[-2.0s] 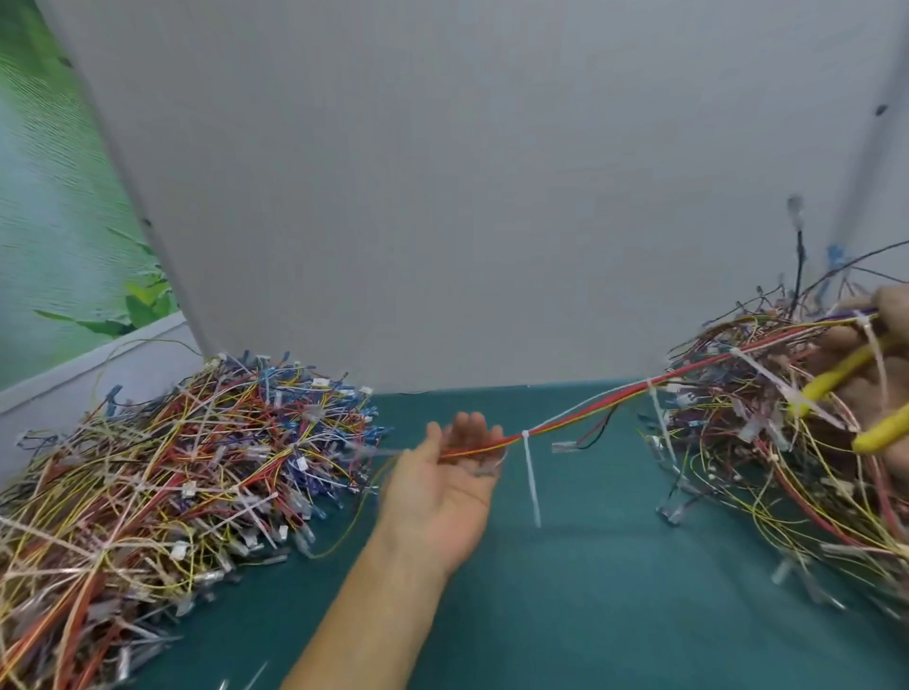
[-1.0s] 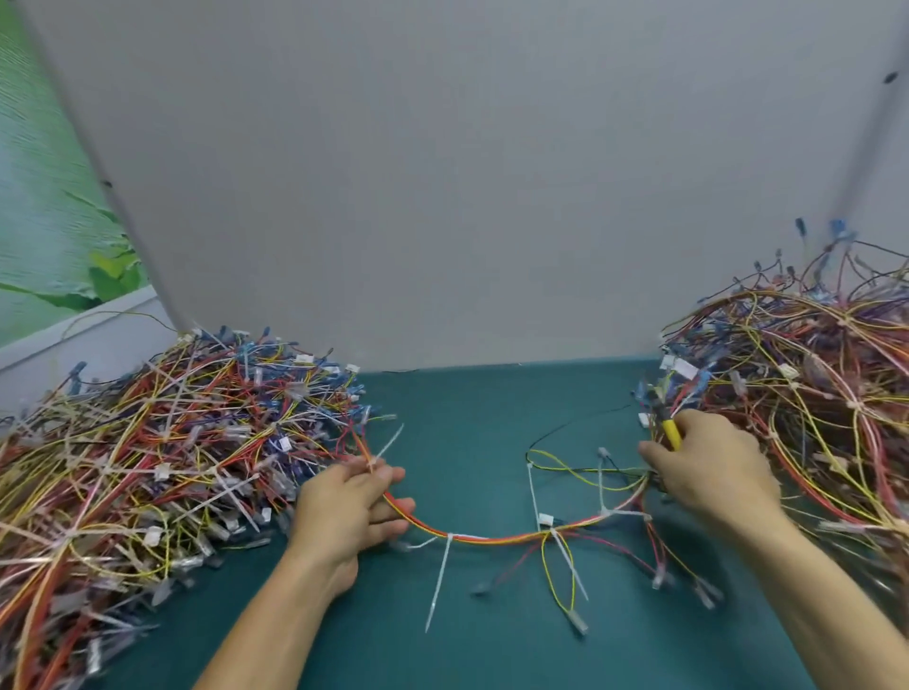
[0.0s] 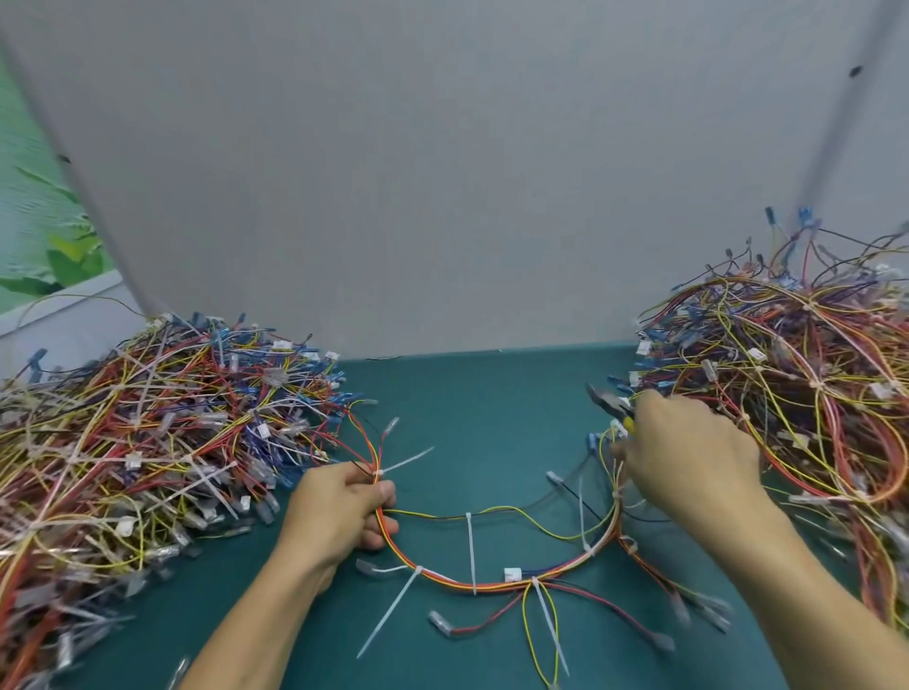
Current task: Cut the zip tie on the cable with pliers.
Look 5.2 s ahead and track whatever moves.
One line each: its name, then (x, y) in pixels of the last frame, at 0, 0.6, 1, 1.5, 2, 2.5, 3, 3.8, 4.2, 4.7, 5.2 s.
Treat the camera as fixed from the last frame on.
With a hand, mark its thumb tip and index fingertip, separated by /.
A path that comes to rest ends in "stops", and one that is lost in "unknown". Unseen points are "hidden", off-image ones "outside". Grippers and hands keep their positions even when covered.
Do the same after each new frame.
multicolored wire harness: (511, 585) (510, 583) (513, 587) (501, 600) (493, 612) (493, 617) (486, 613) (485, 615) (487, 615) (516, 610) (462, 605)
yellow-handled cutting pliers: (626, 420) (524, 410) (644, 308) (619, 489) (617, 493) (658, 467) (615, 482) (625, 487) (657, 442) (672, 478) (714, 421)
left hand: (385, 491)/(386, 494) (387, 489)/(390, 482) (391, 489)/(401, 490) (389, 499)/(394, 492) (383, 500)/(387, 492) (375, 497)/(384, 505) (370, 493)/(380, 493) (390, 491)/(389, 493) (388, 471)/(389, 473) (568, 502)/(573, 492) (669, 524)/(643, 510)
right hand: (608, 434)/(640, 417) (536, 424)/(539, 411) (605, 323)/(623, 332) (591, 519)/(612, 518) (595, 525)/(605, 527) (624, 495)/(643, 501) (595, 511)/(615, 522) (606, 518)/(615, 526) (621, 453)/(623, 461) (649, 518)/(650, 498) (679, 421)/(673, 440)

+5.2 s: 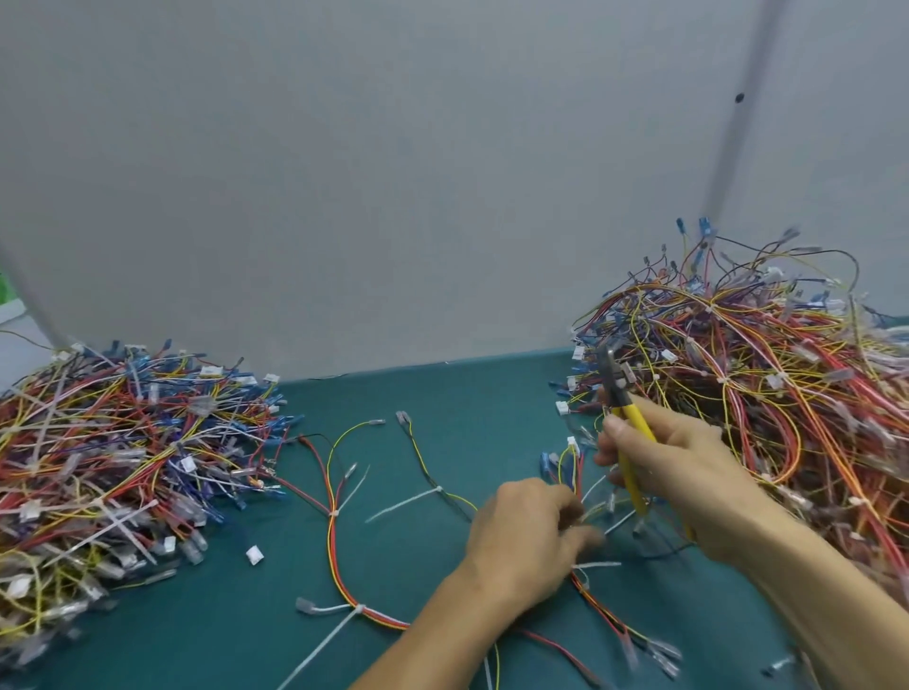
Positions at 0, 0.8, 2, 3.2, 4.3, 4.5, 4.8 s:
multicolored wire harness: (405, 626) (451, 632) (452, 633) (427, 640) (488, 638) stops
yellow-handled cutting pliers: (632, 420) (625, 433) (588, 542) (612, 535) (623, 597) (617, 598) (615, 598)
bunch of white zip tie tails: hidden hidden hidden (443, 485) (516, 575) (515, 573) (507, 558)
left hand: (600, 521)/(579, 510) (522, 519)/(527, 522) (520, 518)/(525, 528) (456, 472)/(468, 487) (552, 582)/(558, 565) (549, 575)/(554, 581) (542, 563)/(542, 574)
right hand: (602, 422)/(597, 440) (594, 449)/(575, 434) (599, 526)/(589, 507) (603, 528)/(598, 513) (643, 604)/(632, 582) (634, 604)/(625, 588) (633, 606)/(629, 593)

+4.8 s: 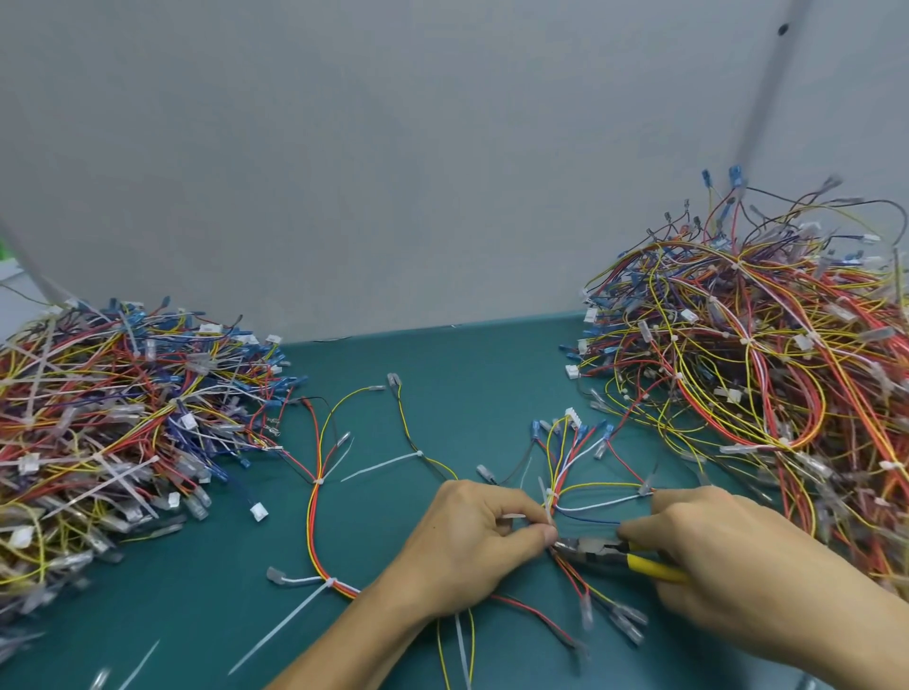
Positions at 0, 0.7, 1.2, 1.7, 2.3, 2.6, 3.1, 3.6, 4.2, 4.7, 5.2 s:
multicolored wire harness: (490, 595) (486, 598) (443, 591) (443, 591) (443, 591) (442, 591) (437, 591) stops
yellow-handled cutting pliers: (625, 559) (618, 557) (625, 522) (598, 517) (586, 543) (581, 544) (578, 535) (571, 535) (571, 540) (552, 528) (522, 559)
bunch of white zip tie tails: (514, 518) (514, 516) (490, 455) (449, 442) (456, 458) (472, 492) (474, 500) (476, 499) (474, 495) (433, 422) (443, 551)
left hand: (550, 524)/(550, 534) (547, 519)/(547, 528) (496, 486)/(495, 492) (460, 479)/(456, 461) (473, 496)/(472, 478) (514, 518)/(512, 511) (512, 515)/(526, 515) (512, 516)/(520, 521) (504, 500)/(501, 518) (444, 441)/(452, 454) (459, 620)/(452, 578)
right hand: (643, 567)/(640, 554) (631, 549)/(625, 539) (611, 532)/(649, 527) (609, 539)/(593, 511) (602, 564)/(574, 511) (599, 558)/(583, 513) (602, 547)/(598, 517) (595, 537)/(592, 519) (584, 534)/(585, 522) (561, 523)/(569, 506) (540, 550)/(528, 533)

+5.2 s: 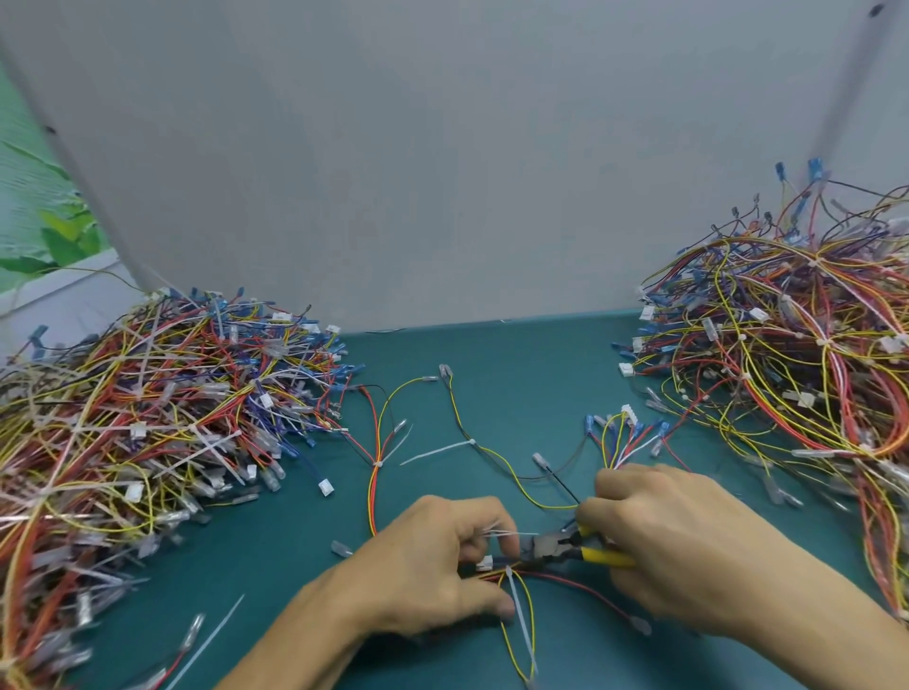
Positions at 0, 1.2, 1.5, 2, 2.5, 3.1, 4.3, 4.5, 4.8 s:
multicolored wire harness: (497, 572) (489, 567) (488, 568) (484, 568) (544, 578) (632, 637) (596, 619) stops
yellow-handled cutting pliers: (579, 548) (574, 555) (573, 556) (565, 538) (608, 559) (651, 545) (589, 584) stops
bunch of white zip tie tails: (503, 534) (491, 505) (489, 505) (438, 445) (475, 502) (532, 589) (488, 524) stops
left hand: (518, 600)/(513, 560) (507, 525)/(498, 539) (506, 526)/(498, 539) (459, 461)/(449, 476) (421, 507)/(433, 493) (517, 624)/(547, 583) (507, 554)/(502, 567) stops
right hand: (599, 540)/(586, 524) (580, 549)/(589, 535) (575, 547)/(586, 537) (583, 559)/(596, 546) (633, 563)/(612, 534) (682, 560)/(634, 524) (602, 596)/(606, 569) (610, 595)/(611, 572) (620, 598)/(617, 575)

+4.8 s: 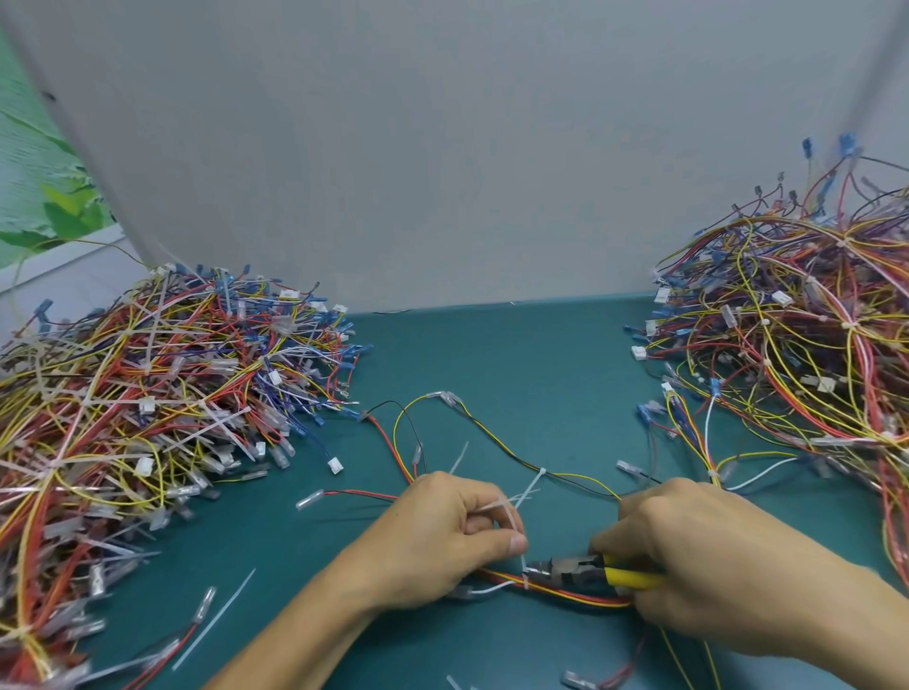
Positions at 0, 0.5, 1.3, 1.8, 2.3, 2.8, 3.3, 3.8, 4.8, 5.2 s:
multicolored wire harness: (611, 602) (612, 605) (614, 603) (608, 608) (601, 612) (508, 582) (479, 563) (480, 558) (622, 599) (622, 599)
yellow-handled cutting pliers: (602, 570) (603, 575) (604, 575) (597, 584) (580, 528) (493, 514) (478, 514) (478, 515) (540, 446) (578, 461)
bunch of white zip tie tails: (501, 505) (503, 506) (508, 506) (504, 501) (411, 404) (442, 445) (437, 437) (439, 436) (425, 402) (518, 484)
left hand: (524, 537)/(517, 546) (522, 539)/(515, 551) (523, 538)/(515, 550) (518, 534)/(511, 547) (425, 434)/(434, 436) (450, 465)/(439, 483) (448, 457)/(439, 477) (447, 457)/(439, 475) (427, 422)/(427, 450) (505, 504)/(533, 487)
right hand: (634, 580)/(632, 557) (641, 585)/(631, 559) (632, 576)/(624, 551) (625, 579)/(621, 562) (596, 542)/(603, 539) (497, 526)/(541, 520) (479, 526)/(525, 524) (480, 523)/(513, 522) (548, 465)/(569, 450) (590, 485)/(587, 460)

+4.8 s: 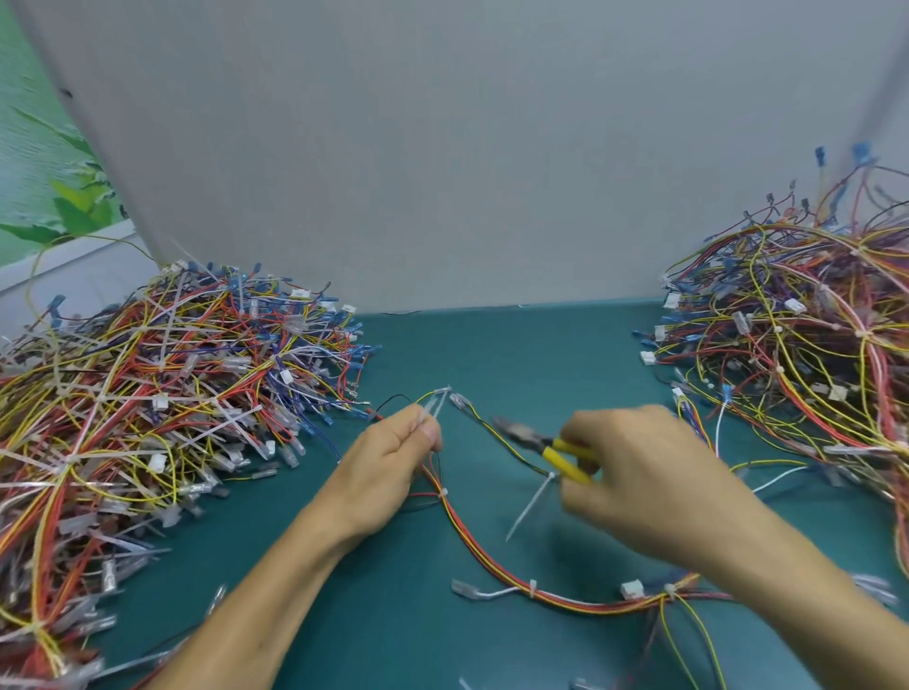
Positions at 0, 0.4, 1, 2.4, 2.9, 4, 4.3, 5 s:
multicolored wire harness: (632, 605) (632, 605) (627, 609) (630, 613) (631, 615) (604, 604) (592, 565) (585, 459)
yellow-handled cutting pliers: (551, 450) (588, 465) (587, 466) (592, 494) (588, 498) (666, 455) (679, 414) (743, 291)
bunch of white zip tie tails: (436, 404) (530, 487) (526, 516) (520, 429) (520, 428) outside outside (538, 644)
left hand: (438, 424)/(437, 452) (515, 507)/(543, 491) (512, 495)/(544, 489) (531, 454)/(512, 472) (530, 453)/(513, 471) (546, 649)/(542, 643) outside/(567, 639) (587, 553)/(518, 583)
right hand: (560, 469)/(580, 454) (599, 490)/(597, 464) (606, 500)/(596, 482) (605, 503)/(595, 477) (598, 506)/(608, 489) (683, 477)/(693, 456) (677, 441)/(690, 430) (692, 304)/(715, 300)

